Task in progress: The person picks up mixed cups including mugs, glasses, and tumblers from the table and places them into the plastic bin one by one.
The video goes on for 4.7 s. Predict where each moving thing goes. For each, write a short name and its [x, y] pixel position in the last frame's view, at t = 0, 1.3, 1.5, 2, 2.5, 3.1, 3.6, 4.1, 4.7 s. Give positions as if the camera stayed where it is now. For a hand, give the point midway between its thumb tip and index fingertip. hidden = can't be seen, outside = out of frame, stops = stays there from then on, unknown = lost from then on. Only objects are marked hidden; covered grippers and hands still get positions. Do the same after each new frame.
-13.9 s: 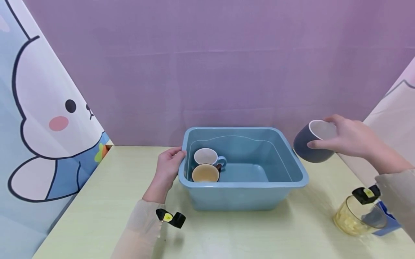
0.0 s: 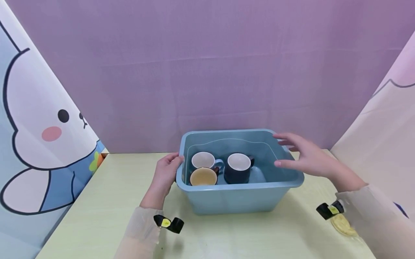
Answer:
yellow transparent glass: [343, 224] [343, 224] [343, 224] [343, 224] [343, 224] [343, 224] [343, 224] [348, 213] [343, 212]
right hand: [273, 149] [292, 162] [295, 165] [304, 174] [322, 178] [341, 185] [351, 189] [356, 193] [351, 193]

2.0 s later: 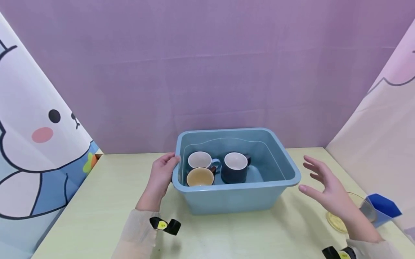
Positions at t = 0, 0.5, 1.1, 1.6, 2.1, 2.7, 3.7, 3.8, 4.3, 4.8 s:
yellow transparent glass: [343, 214] [343, 214] [343, 214] [343, 214] [345, 212] [341, 211] [336, 207] [336, 207] [338, 203] [337, 196]
right hand: [301, 172] [318, 176] [337, 183] [346, 187] [351, 190] [346, 190] [339, 195] [339, 197] [343, 193] [339, 185]

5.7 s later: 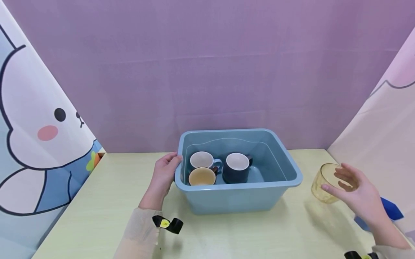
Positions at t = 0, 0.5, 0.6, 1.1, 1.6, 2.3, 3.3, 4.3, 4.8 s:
yellow transparent glass: [332, 183] [331, 177] [330, 176] [330, 170] [329, 164] [326, 157] [320, 150] [302, 148] [290, 149]
right hand: [334, 174] [333, 167] [333, 166] [332, 160] [329, 153] [325, 147] [318, 141] [297, 141] [286, 142]

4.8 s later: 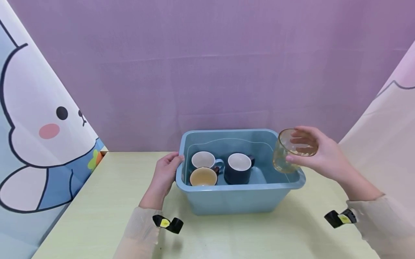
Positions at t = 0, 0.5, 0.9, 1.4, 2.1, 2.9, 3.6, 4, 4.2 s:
yellow transparent glass: [294, 150] [285, 153] [276, 157] [267, 160] [255, 164] [246, 166] [240, 170] [238, 171] [237, 172]
right hand: [289, 143] [281, 146] [271, 150] [262, 153] [250, 158] [242, 161] [237, 166] [236, 169] [236, 171]

